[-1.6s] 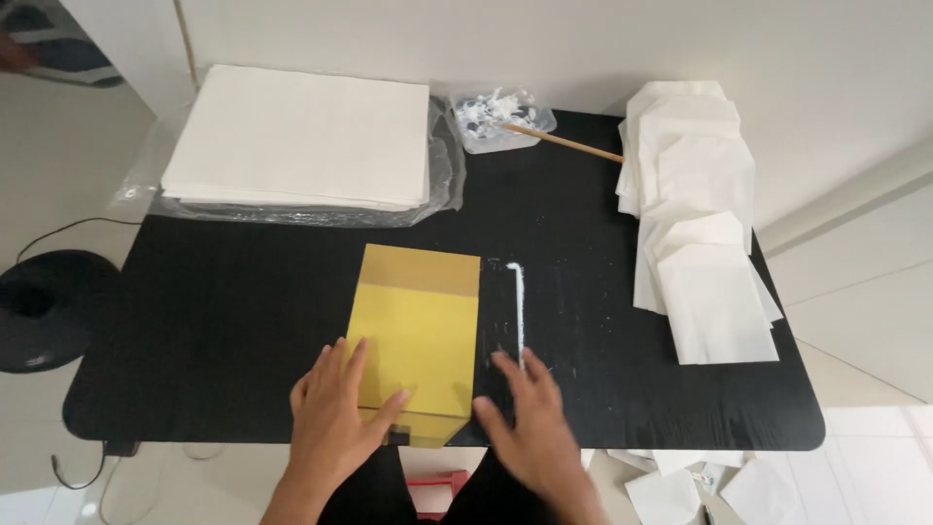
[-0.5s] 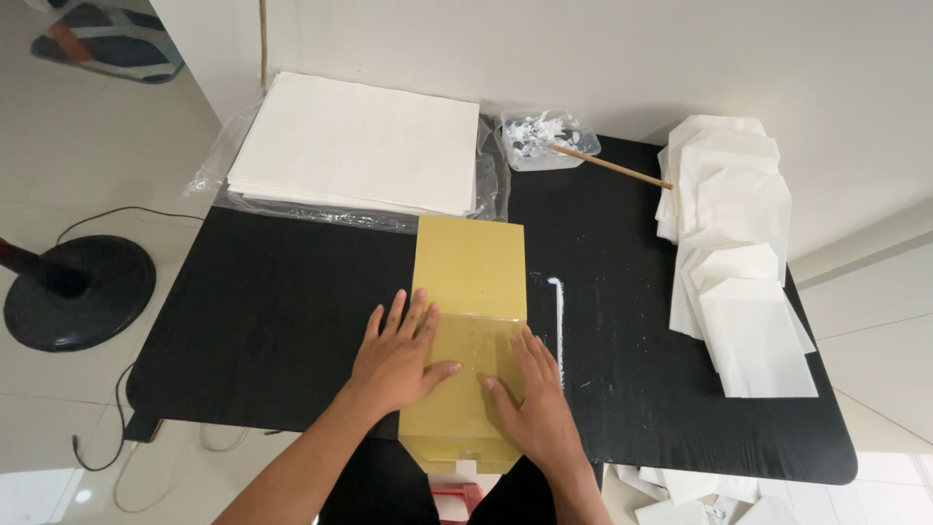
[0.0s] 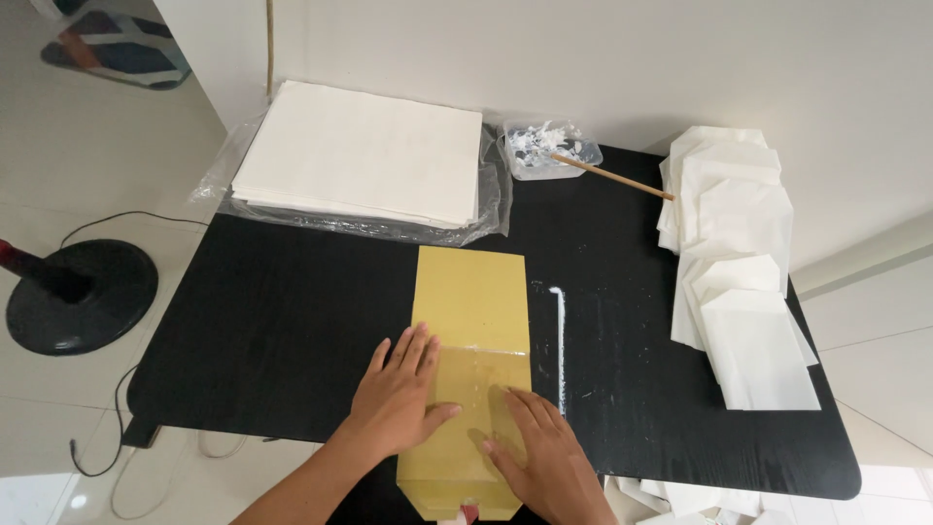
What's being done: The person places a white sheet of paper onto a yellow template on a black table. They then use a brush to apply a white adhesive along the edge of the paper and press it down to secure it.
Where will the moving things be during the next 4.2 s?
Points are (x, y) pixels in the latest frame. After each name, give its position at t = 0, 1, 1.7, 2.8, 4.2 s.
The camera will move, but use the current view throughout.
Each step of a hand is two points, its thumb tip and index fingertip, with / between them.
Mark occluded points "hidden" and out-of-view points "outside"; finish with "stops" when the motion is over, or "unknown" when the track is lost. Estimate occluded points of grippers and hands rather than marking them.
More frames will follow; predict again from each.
yellow cardboard template: (466, 372) (467, 306) stops
wooden-handled glue brush: (614, 176) (614, 176) (614, 176) (614, 176) (587, 173)
left hand: (461, 405)/(437, 339) (453, 326)/(437, 265) (401, 209)/(390, 179) (356, 197)/(377, 197) (362, 156)/(357, 161)
right hand: (485, 441)/(501, 393) (481, 394)/(492, 361) (472, 418)/(488, 361) (494, 400)/(491, 364) (624, 184)/(624, 168)

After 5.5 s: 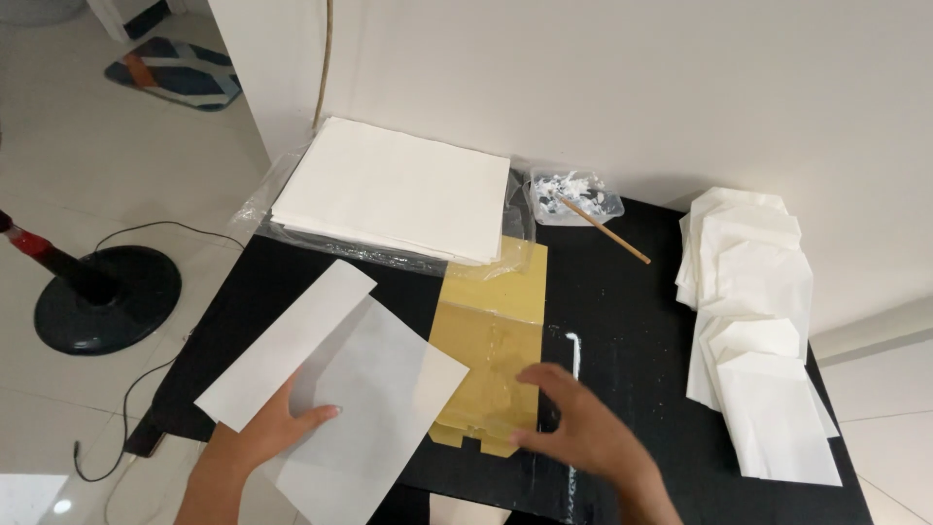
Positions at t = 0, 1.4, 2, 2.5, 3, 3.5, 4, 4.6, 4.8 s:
white paper sheet: (338, 391) (395, 398) (396, 382) (396, 383) (397, 382) (396, 381) (393, 380) (401, 382) (405, 384)
left hand: (337, 409)/(294, 348) (412, 450)/(380, 360) (408, 433)/(379, 349) (404, 431)/(379, 347) (402, 434)/(378, 346) (402, 436)/(379, 346) (407, 437)/(381, 346) (419, 446)/(396, 350) (425, 458)/(405, 351)
right hand: (512, 436)/(513, 380) (499, 447)/(497, 429) (507, 446)/(502, 448) (509, 445)/(505, 449) (503, 444)/(510, 407) (509, 446)/(516, 399) (507, 437)/(497, 420) stops

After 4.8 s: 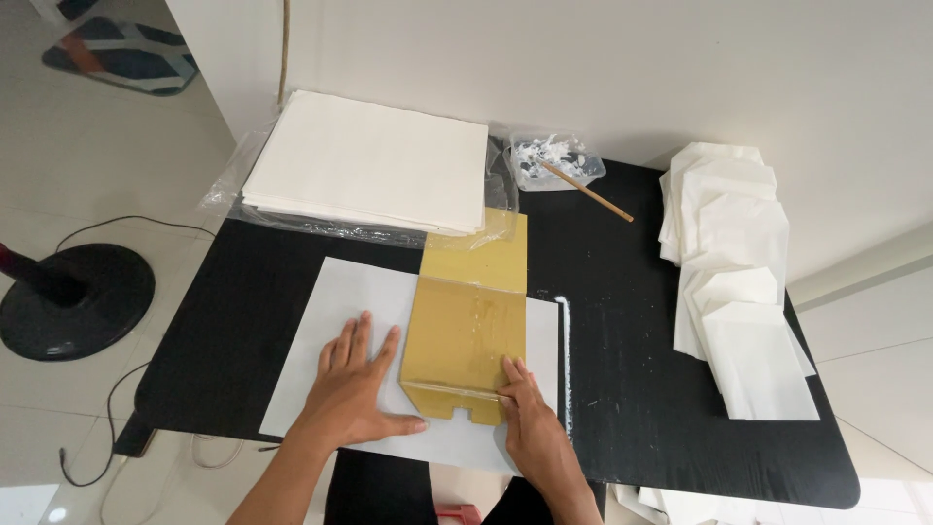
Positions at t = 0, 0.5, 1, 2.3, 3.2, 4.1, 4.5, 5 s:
right hand: (502, 400)/(495, 388) (507, 401)/(508, 364) stops

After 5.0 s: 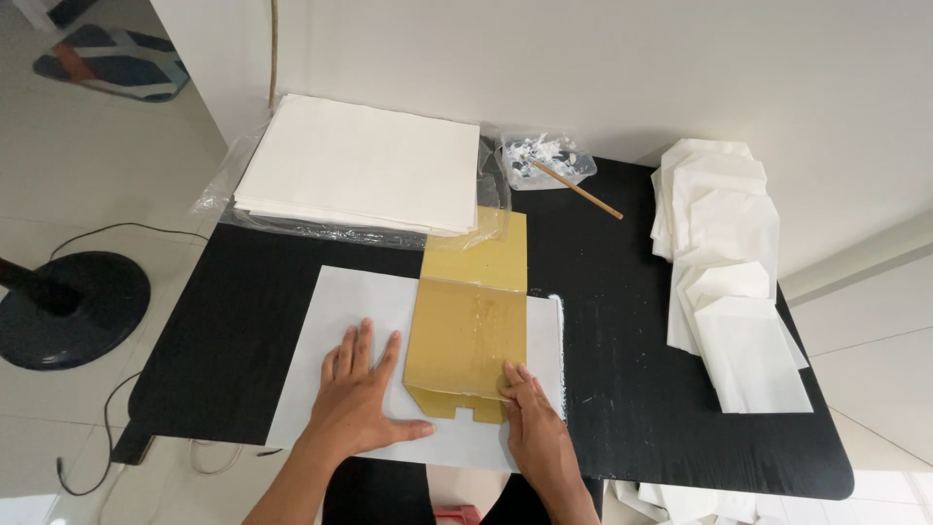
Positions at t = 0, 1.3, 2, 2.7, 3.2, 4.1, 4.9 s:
yellow cardboard template: (471, 312) (471, 311) (470, 309) (472, 309) (499, 307) (484, 268) (484, 268)
white paper sheet: (401, 365) (398, 365) (395, 364) (396, 365) (444, 367) (476, 381) (464, 388)
left hand: (431, 430)/(396, 332) (383, 421)/(355, 350) (337, 456)/(301, 368) (308, 417)/(231, 352) (426, 333)/(404, 300) (483, 353)/(452, 304) (486, 361)/(460, 308)
right hand: (508, 402)/(504, 369) (573, 371)/(566, 361) (490, 416)/(495, 383) (480, 423)/(499, 381) (481, 419)/(499, 381) (525, 408)/(524, 361) (481, 350)/(497, 316)

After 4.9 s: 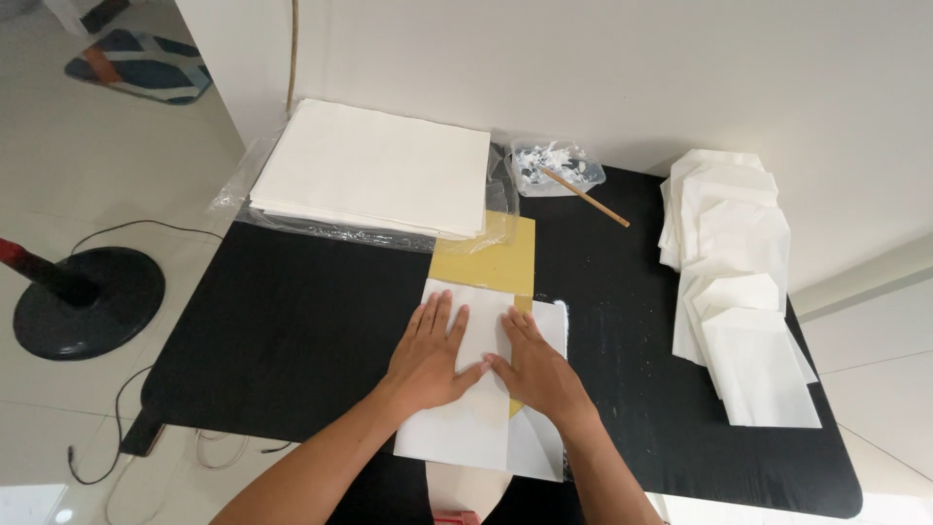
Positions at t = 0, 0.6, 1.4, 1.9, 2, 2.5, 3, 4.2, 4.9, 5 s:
left hand: (489, 365)/(465, 311) (488, 368)/(464, 313) (487, 370)/(464, 313) (487, 370)/(464, 313) (484, 379)/(460, 322) (436, 519)/(420, 421) (486, 395)/(484, 310) (488, 396)/(492, 313) stops
right hand: (484, 354)/(501, 320) (484, 359)/(500, 322) (484, 360)/(499, 322) (484, 360)/(500, 321) (484, 360)/(499, 322) (486, 361)/(503, 317) (488, 361)/(501, 320) (536, 324)/(560, 297) (523, 327)/(540, 293) (519, 326)/(535, 294)

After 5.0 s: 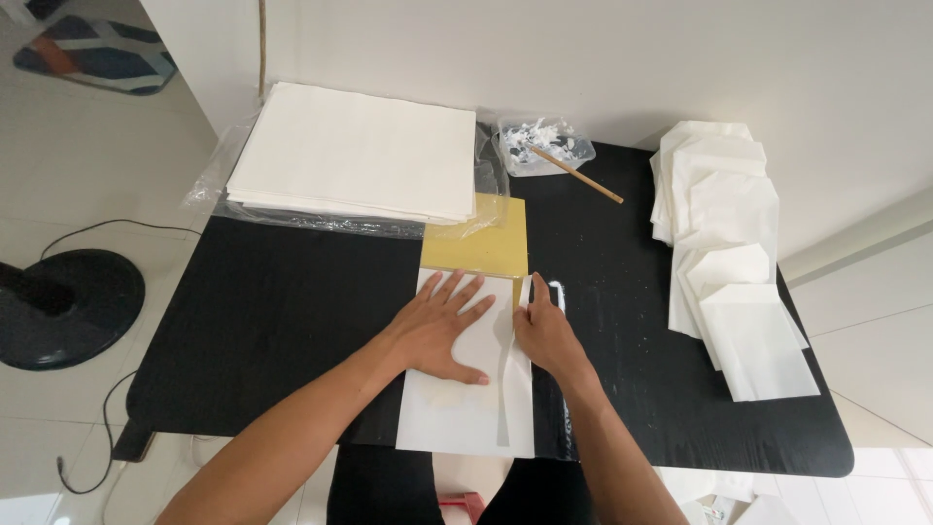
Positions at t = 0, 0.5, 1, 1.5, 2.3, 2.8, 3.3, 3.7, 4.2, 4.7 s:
white paper sheet: (466, 362) (467, 385) (465, 381) (466, 385) (469, 384) (466, 384) (466, 383) (476, 377) (476, 377) (488, 348)
left hand: (493, 387)/(493, 300) (523, 371)/(515, 301) (517, 365)/(515, 309) (513, 372)/(513, 306) (519, 392)/(506, 301) (508, 389)/(507, 299) (500, 370)/(509, 302) (498, 378)/(535, 321) (500, 381)/(530, 322) (502, 372)/(537, 321)
right hand: (515, 311)/(529, 277) (536, 327)/(537, 290) (527, 375)/(524, 339) (521, 447)/(523, 387) (527, 318)/(520, 296) (522, 419)/(531, 353) (515, 443)/(552, 395) (567, 421)/(615, 381) (634, 281)/(677, 263) (596, 189)/(609, 178)

